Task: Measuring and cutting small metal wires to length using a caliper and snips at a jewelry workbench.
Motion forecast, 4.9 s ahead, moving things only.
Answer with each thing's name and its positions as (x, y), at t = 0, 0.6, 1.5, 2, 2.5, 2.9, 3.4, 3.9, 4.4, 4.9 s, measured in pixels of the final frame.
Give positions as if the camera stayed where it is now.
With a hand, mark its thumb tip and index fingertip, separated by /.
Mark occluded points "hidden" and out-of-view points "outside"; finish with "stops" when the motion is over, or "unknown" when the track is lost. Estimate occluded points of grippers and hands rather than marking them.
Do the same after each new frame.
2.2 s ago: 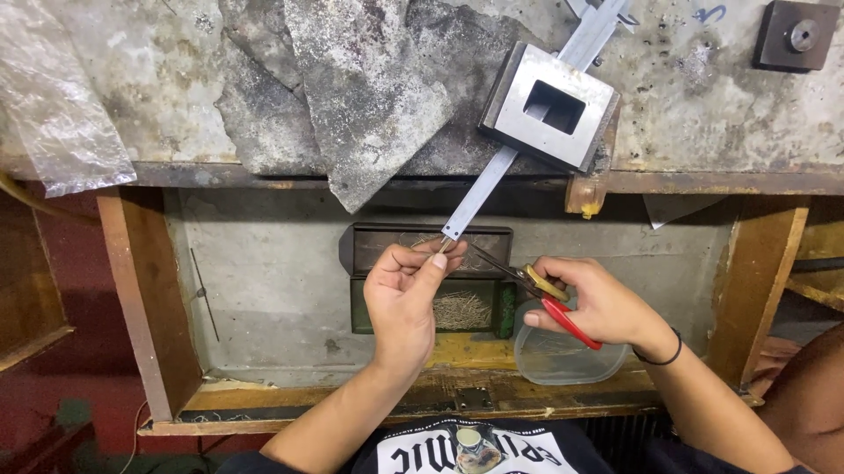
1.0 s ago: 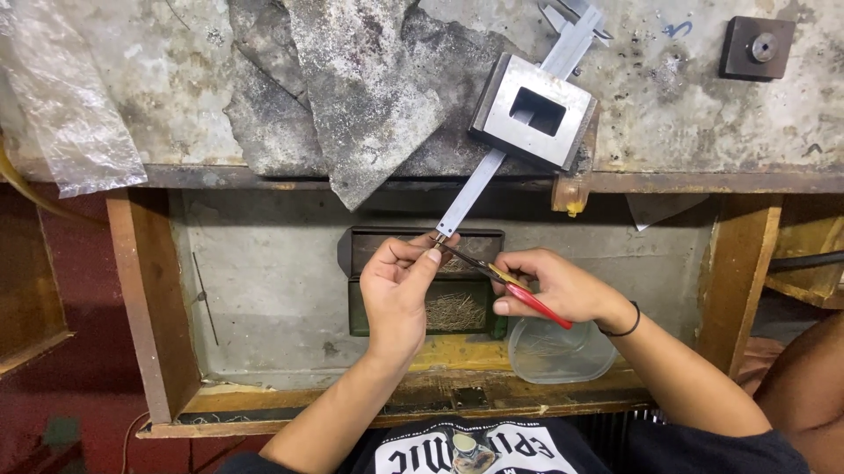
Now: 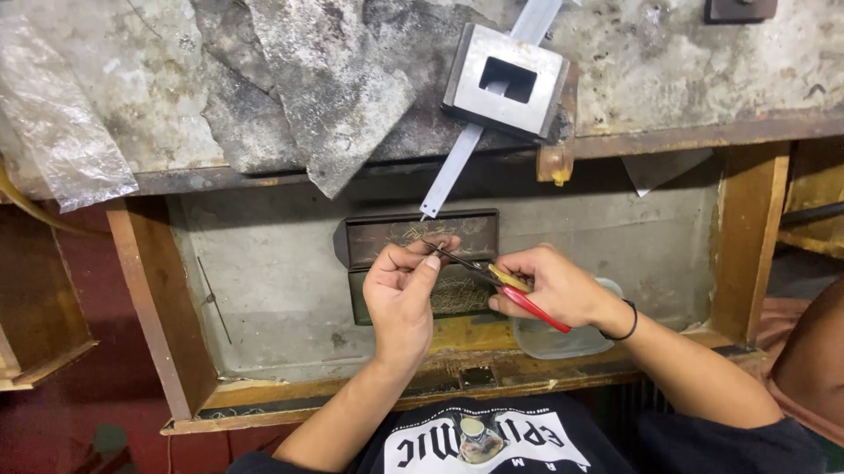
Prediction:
snips with red and yellow handles: (496, 276) (487, 285) (629, 334) (621, 225) (612, 217) (615, 216) stops
small bunch of thin wires: (437, 250) (422, 262) hidden hidden hidden hidden hidden hidden hidden hidden
left hand: (437, 257)/(426, 264) (418, 271)/(411, 278) (460, 327)/(465, 294) unknown
right hand: (492, 306)/(515, 300) (483, 305)/(509, 303) (589, 336)/(602, 311) (616, 250)/(640, 235) (614, 217)/(613, 230) (563, 226)/(574, 218) (444, 200)/(462, 184) (451, 194)/(462, 180) (457, 191)/(473, 172) (468, 187)/(486, 176)

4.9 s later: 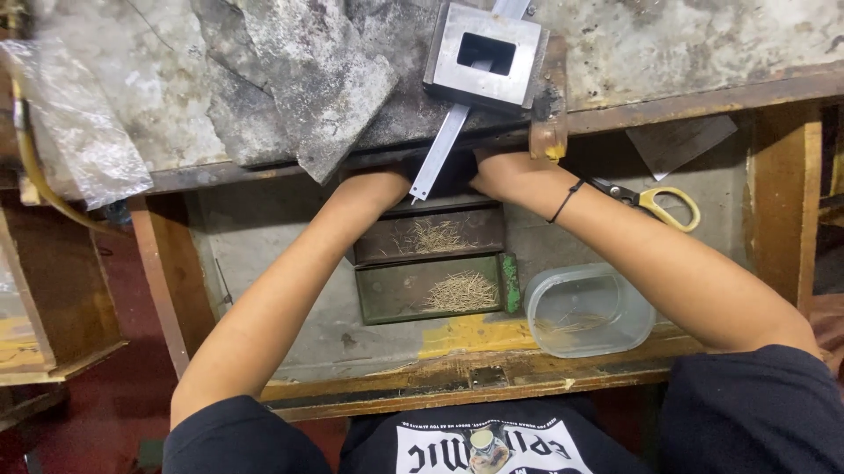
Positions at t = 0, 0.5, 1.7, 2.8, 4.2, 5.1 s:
snips with red and yellow handles: (637, 200) (637, 200) (637, 200) (637, 200) (636, 174) (614, 172)
left hand: (415, 189)/(400, 182) (431, 196)/(395, 189) (450, 269)/(418, 222) (388, 276)/(365, 249) (376, 269)/(351, 240) (474, 317)/(469, 292)
right hand: (475, 183)/(494, 174) (455, 188)/(490, 168) (481, 216)/(473, 208) (454, 244)/(464, 237) (672, 209)/(669, 194) (622, 194)/(655, 194)

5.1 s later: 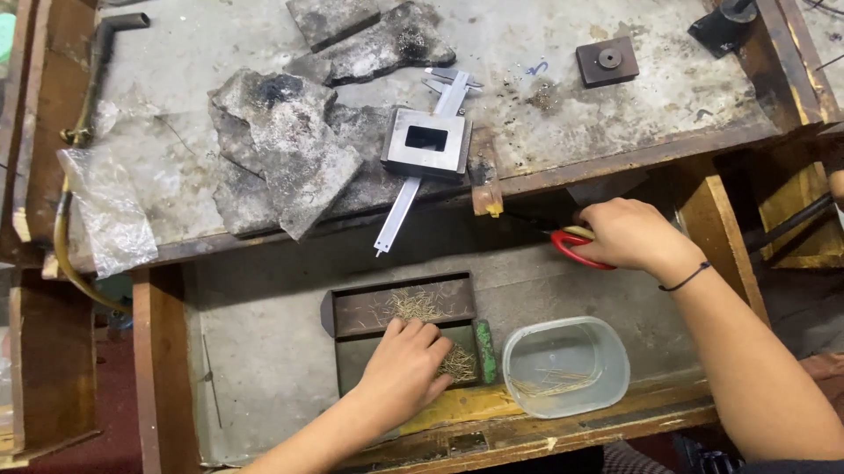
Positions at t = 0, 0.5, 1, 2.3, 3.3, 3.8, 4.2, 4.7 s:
snips with red and yellow handles: (561, 233) (569, 228) (567, 226) (578, 219) (586, 216) (607, 242) (520, 300) (465, 278)
small bunch of thin wires: hidden hidden hidden hidden hidden (519, 359) (462, 316) (452, 312)
left hand: (447, 378)/(440, 351) (493, 386)/(492, 377) (559, 385)/(564, 384) (575, 373)/(577, 384) (569, 375)/(573, 381) (510, 356)/(515, 355) (453, 312)/(457, 308) (446, 319)/(454, 316)
right hand: (564, 247)/(595, 246) (581, 242)/(607, 242) (579, 240)/(606, 240) (587, 234)/(613, 232) (593, 231)/(623, 234) (620, 266)/(653, 258) (495, 327)/(503, 307) (448, 299)/(457, 293)

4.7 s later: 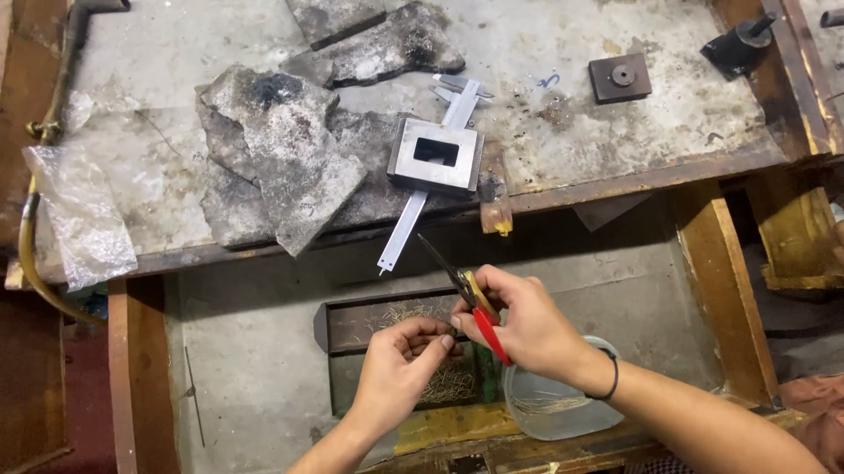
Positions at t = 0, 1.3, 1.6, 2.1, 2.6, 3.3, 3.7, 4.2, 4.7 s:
snips with red and yellow handles: (472, 300) (468, 368) (469, 368) (473, 370) (473, 368) (479, 372) (479, 372) (495, 323) (507, 305)
right hand: (453, 321)/(463, 316) (445, 360)/(443, 321) (446, 362)/(444, 323) (450, 354)/(448, 327) (447, 358)/(447, 327) (446, 364)/(465, 345) (447, 362)/(465, 344) (457, 337)/(475, 326) (468, 325)/(486, 311)

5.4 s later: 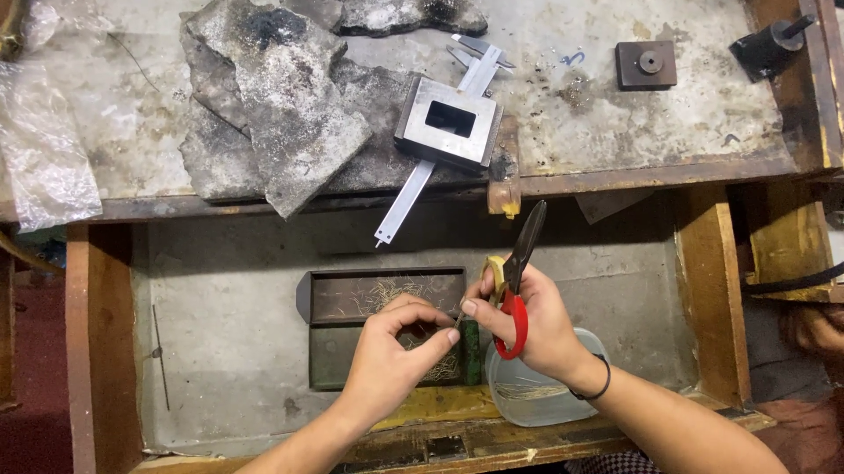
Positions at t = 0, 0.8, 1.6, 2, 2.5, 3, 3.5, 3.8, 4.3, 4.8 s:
snips with red and yellow handles: (512, 283) (510, 288) (462, 331) (497, 300) (512, 290) (503, 287) (485, 310) (480, 316) (471, 360) (477, 363)
small bunch of thin wires: (459, 320) (455, 318) (417, 364) (390, 385) (455, 323) (456, 320) (450, 325) (448, 326) (436, 317) (439, 318)
left hand: (454, 333)/(453, 328) (449, 328)/(450, 329) (404, 376)/(403, 385) (379, 396)/(379, 404) (447, 335)/(442, 343) (451, 331)/(449, 327) (454, 332)/(457, 334) (452, 334)/(458, 328) (440, 323)/(441, 320) (444, 327)/(445, 325)
right hand: (466, 306)/(486, 293) (465, 306)/(485, 294) (430, 352)/(448, 339) (454, 321)/(473, 308) (464, 317)/(488, 302) (461, 305)/(483, 299) (452, 321)/(467, 313) (450, 322)/(459, 311) (438, 346)/(462, 331) (439, 340)/(462, 335)

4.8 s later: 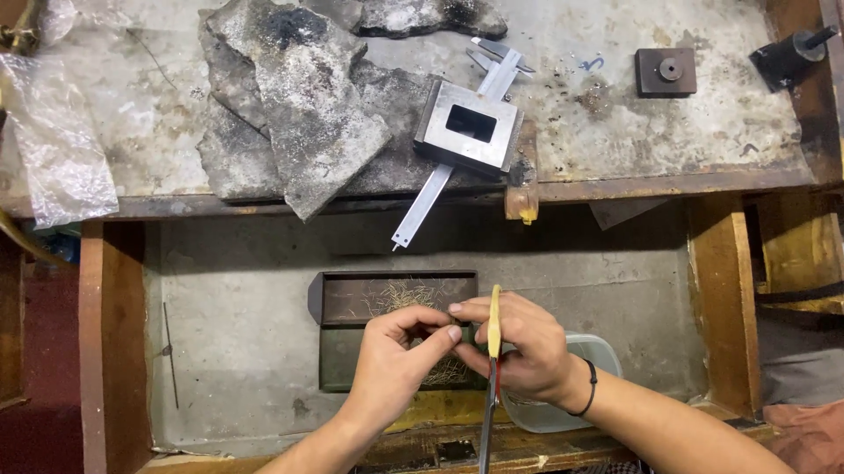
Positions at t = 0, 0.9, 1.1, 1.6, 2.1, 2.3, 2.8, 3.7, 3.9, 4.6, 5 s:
snips with red and yellow handles: (493, 369) (488, 367) (514, 311) (496, 325) (510, 295) (511, 295) (525, 287) (520, 298) (523, 295) (526, 284) (524, 270)
small bunch of thin wires: (455, 323) (451, 321) (458, 326) (460, 329) (464, 325) (464, 323) (467, 320) (466, 325) (468, 323) (451, 318) (412, 292)
left hand: (459, 331)/(460, 329) (451, 329)/(453, 326) (454, 329)/(456, 326) (460, 338)/(464, 334) (460, 333)/(458, 337) (458, 332)/(457, 334) (457, 335)/(458, 335) (461, 334)/(456, 339) (463, 333)/(459, 335) (447, 331)/(443, 342) (411, 300)/(404, 312)
right hand: (455, 345)/(479, 341) (448, 352)/(476, 341) (469, 328)/(485, 312) (464, 328)/(477, 319) (471, 313)/(491, 304) (471, 311)/(491, 302) (479, 307)/(500, 293) (474, 317)/(494, 302) (476, 315)/(497, 301) (480, 305)/(497, 292) (486, 286)/(502, 280)

